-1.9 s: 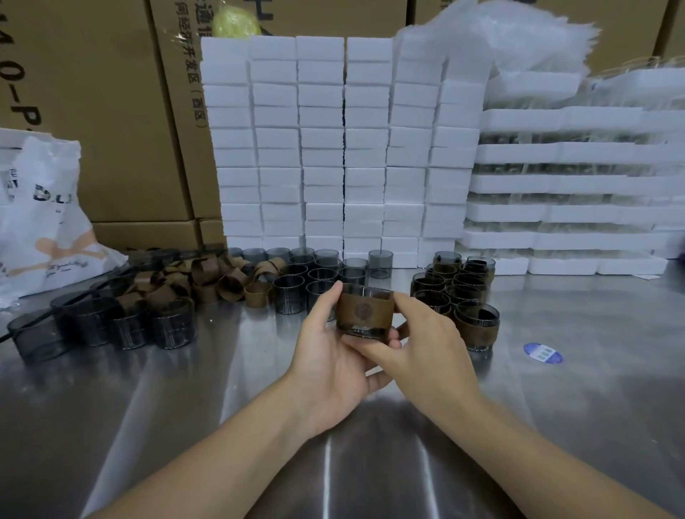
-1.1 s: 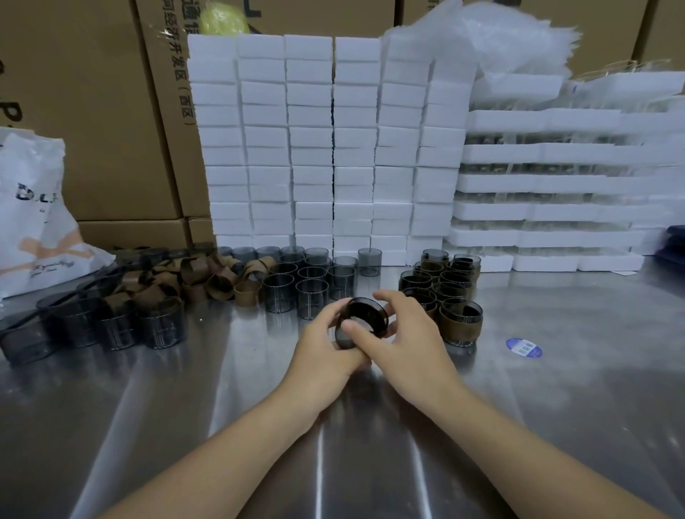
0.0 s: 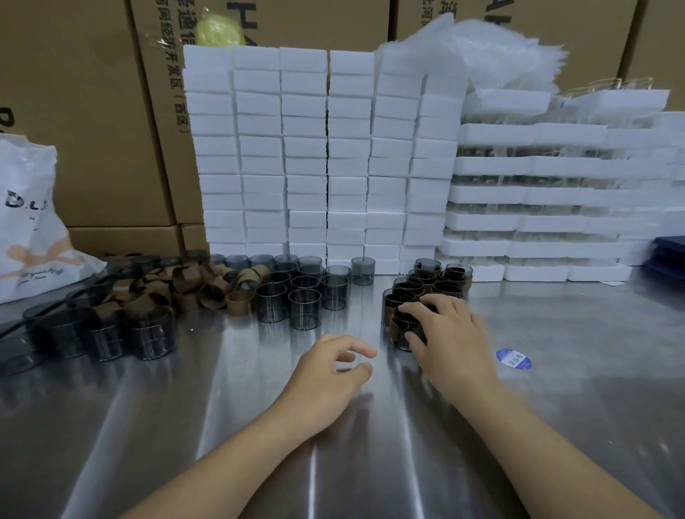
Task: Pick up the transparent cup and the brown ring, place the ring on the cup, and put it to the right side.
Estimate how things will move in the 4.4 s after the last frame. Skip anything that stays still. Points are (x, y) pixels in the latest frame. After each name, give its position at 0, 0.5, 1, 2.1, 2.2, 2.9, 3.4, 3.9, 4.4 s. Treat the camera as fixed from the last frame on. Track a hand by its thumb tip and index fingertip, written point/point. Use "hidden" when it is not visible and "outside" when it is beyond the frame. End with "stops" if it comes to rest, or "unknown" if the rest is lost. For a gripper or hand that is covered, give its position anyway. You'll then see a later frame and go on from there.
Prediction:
smoky transparent cup: (363, 271) (363, 271) (363, 271) (360, 270) (360, 253) (330, 298) (343, 303) (349, 313) (333, 319)
left hand: (368, 361)/(379, 356) (368, 362)/(379, 359) (357, 365)/(362, 375) (357, 357)/(360, 360) (355, 356)/(360, 363) (314, 294)/(340, 313) (341, 291)/(332, 289) (373, 332)/(340, 282) (362, 334)/(325, 298)
right hand: (410, 327)/(403, 300) (421, 330)/(407, 302) (364, 337)/(349, 331) (375, 263)/(370, 263) (375, 252)/(369, 252) (333, 321)/(336, 318) (340, 330)/(373, 314) (364, 339)/(368, 294) (350, 312)/(341, 281)

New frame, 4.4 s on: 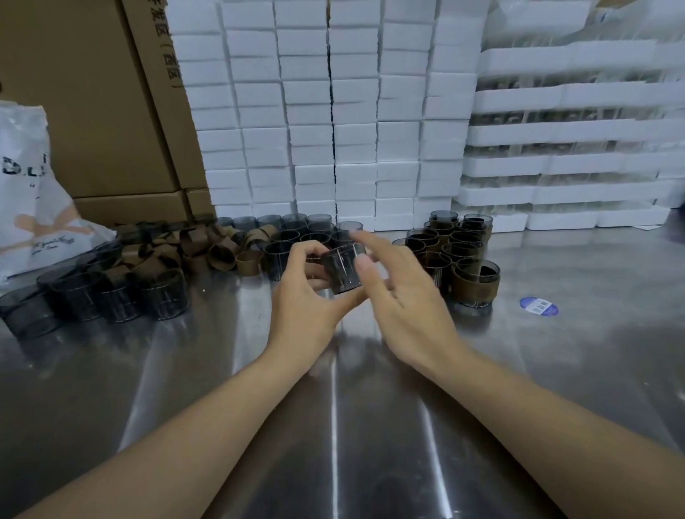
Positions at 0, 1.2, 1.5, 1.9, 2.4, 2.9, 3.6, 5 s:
smoky transparent cup: (346, 268) (360, 251) (362, 259) (366, 265) (383, 269) (379, 272) stops
brown ring sleeve: (249, 262) (249, 262) (249, 262) (249, 262) (249, 262) (250, 264) (311, 268) (357, 286)
left hand: (377, 283)/(336, 248) (389, 283)/(380, 267) (379, 295)/(379, 257) (385, 306)/(368, 217) (304, 287)/(298, 252) (273, 279)/(244, 260) (312, 252)/(319, 269) (355, 247)/(362, 298)
right hand: (363, 259)/(352, 228) (370, 242)/(342, 258) (368, 243)/(341, 270) (353, 258)/(344, 266) (375, 254)/(372, 269) (372, 259)/(371, 273) (370, 264)/(381, 267) (337, 290)/(370, 260)

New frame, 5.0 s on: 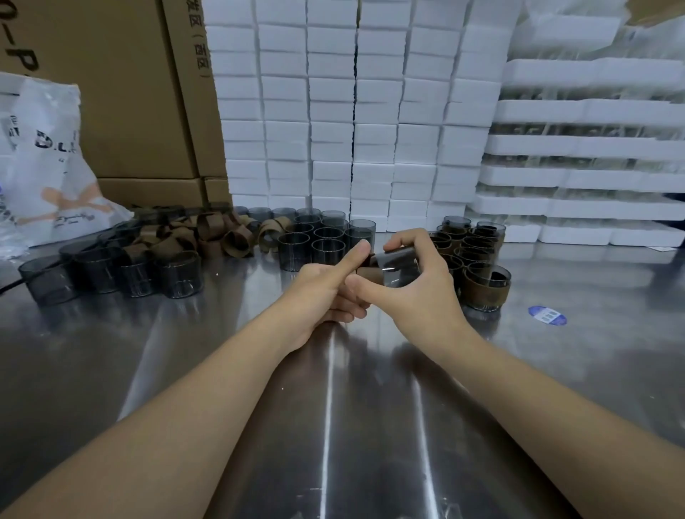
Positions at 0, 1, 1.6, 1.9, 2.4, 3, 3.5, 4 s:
smoky transparent cup: (397, 269) (371, 291) (367, 240) (373, 237) (373, 242) (373, 248) (381, 263) (391, 283)
brown ring sleeve: (369, 278) (373, 297) (369, 245) (374, 240) (374, 246) (377, 252) (381, 269) (387, 291)
left hand: (371, 240)/(373, 291) (365, 258)/(379, 288) (339, 235)/(368, 241) (342, 238)/(376, 239) (346, 229)/(396, 242) (346, 226)/(382, 241) (354, 247)/(368, 255) (362, 268)/(367, 259)
right hand: (350, 280)/(385, 254) (355, 296)/(358, 260) (372, 265)/(397, 221) (356, 281)/(387, 212) (361, 274)/(390, 214) (362, 271)/(390, 260) (362, 271)/(388, 254) (376, 293)/(400, 266)

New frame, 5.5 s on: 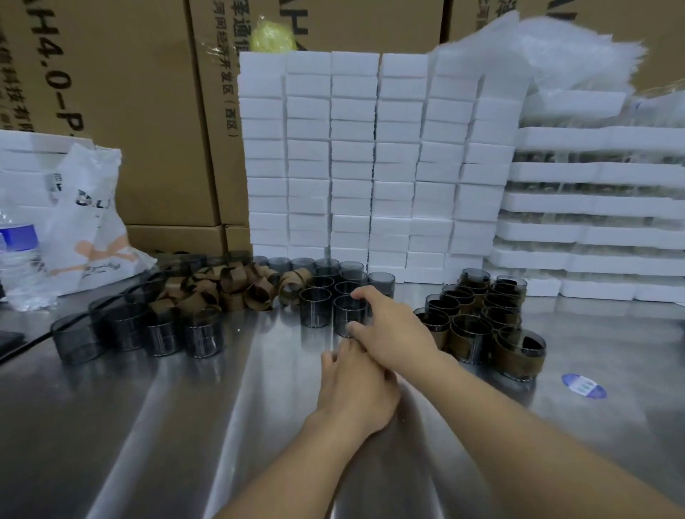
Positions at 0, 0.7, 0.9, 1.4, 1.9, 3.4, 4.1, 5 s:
smoky transparent cup: (349, 315) (383, 315) (394, 292) (378, 304) (405, 322) (394, 329) (384, 316) (405, 325)
left hand: (386, 361)/(390, 339) (409, 367)/(445, 363) (377, 308)/(422, 321) (351, 293)/(420, 314) (372, 292)/(422, 322) (402, 349)/(392, 311) (402, 342)/(367, 321) (407, 347)/(400, 299)
right hand: (350, 319)/(350, 293) (390, 329)/(393, 331) (390, 318)/(394, 318) (372, 330)/(400, 282) (378, 320)/(428, 314) (365, 334)/(363, 287) (415, 282)/(392, 263) (406, 286)/(372, 330)

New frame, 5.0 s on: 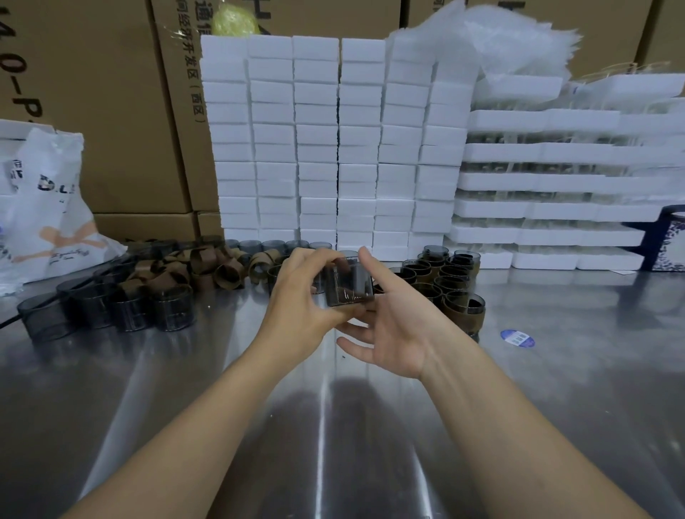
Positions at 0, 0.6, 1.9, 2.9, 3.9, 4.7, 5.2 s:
smoky transparent cup: (349, 280) (356, 277) (370, 304) (334, 302) (362, 289) (354, 293) (343, 302)
brown ring sleeve: (229, 275) (229, 275) (229, 275) (257, 284) (332, 292) (335, 305) (336, 313)
left hand: (360, 306)/(351, 262) (362, 319)/(361, 257) (249, 285)/(258, 283) (249, 278)/(244, 272) (345, 305)/(332, 276) (328, 274)/(345, 300) (314, 257)/(346, 283)
right hand: (353, 249)/(328, 293) (384, 256)/(343, 298) (377, 271)/(350, 321) (331, 274)/(331, 318) (370, 285)/(370, 261) (315, 308)/(351, 275) (317, 309)/(338, 277)

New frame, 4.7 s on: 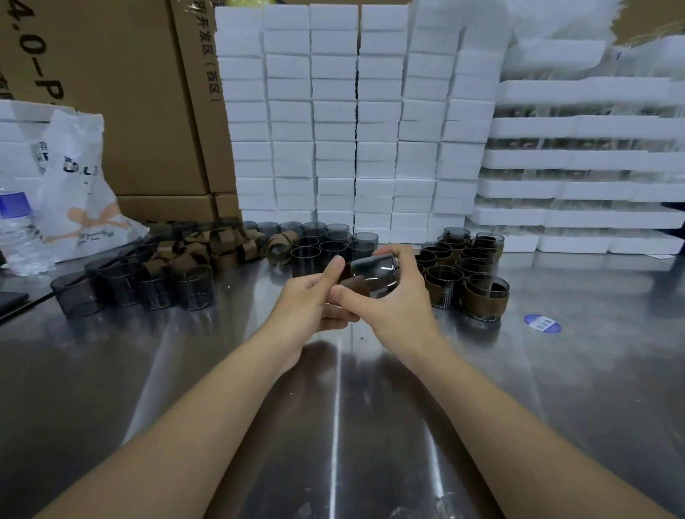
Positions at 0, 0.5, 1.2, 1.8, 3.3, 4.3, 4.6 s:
smoky transparent cup: (374, 275) (362, 284) (349, 290) (364, 284) (379, 268) (390, 266) (376, 272)
brown ring sleeve: (354, 287) (356, 295) (347, 299) (363, 286) (381, 262) (394, 262) (379, 272)
left hand: (347, 255)/(364, 282) (333, 238)/(365, 265) (342, 249)/(356, 269) (343, 248)/(373, 283) (354, 241)/(374, 255) (362, 246)/(388, 243) (351, 250)/(379, 234)
right hand: (334, 290)/(370, 257) (336, 290)/(357, 259) (328, 295)/(346, 255) (337, 281)/(360, 275) (364, 250)/(380, 245) (372, 249)/(393, 243) (356, 264)/(375, 255)

